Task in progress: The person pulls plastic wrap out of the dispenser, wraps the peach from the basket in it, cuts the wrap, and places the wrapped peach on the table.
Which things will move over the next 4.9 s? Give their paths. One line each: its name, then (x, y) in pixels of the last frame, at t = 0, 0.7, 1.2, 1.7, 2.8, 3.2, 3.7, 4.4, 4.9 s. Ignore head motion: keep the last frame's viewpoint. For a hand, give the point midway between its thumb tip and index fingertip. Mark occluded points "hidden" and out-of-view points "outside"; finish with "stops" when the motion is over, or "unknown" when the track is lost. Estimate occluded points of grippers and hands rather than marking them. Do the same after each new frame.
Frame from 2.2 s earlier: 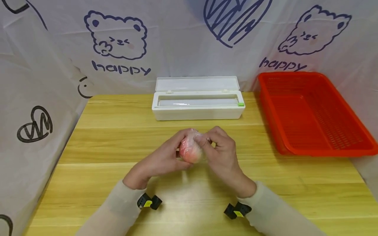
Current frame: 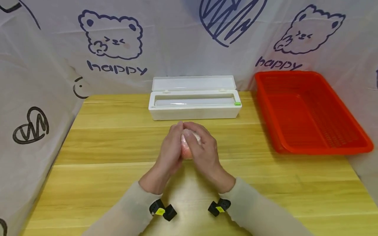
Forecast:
pink and cream peach in plastic wrap: (189, 146) (193, 150) (186, 150) (193, 140) (198, 136) (198, 141) (196, 135) (192, 139) (201, 137)
left hand: (184, 125) (195, 127) (186, 132) (188, 124) (198, 132) (198, 134) (191, 120) (189, 124) (195, 124)
right hand: (187, 126) (196, 124) (179, 128) (194, 122) (196, 119) (199, 123) (194, 119) (191, 121) (202, 120)

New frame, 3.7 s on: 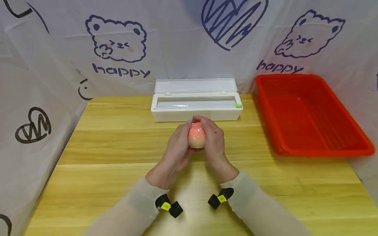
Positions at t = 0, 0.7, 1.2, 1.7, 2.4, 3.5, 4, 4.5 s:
pink and cream peach in plastic wrap: (197, 136) (193, 140) (202, 138) (192, 135) (191, 138) (194, 145) (185, 139) (190, 140)
left hand: (192, 122) (190, 125) (196, 125) (189, 135) (188, 138) (188, 137) (181, 131) (180, 126)
right hand: (196, 120) (193, 123) (204, 122) (191, 132) (190, 135) (192, 129) (183, 134) (187, 138)

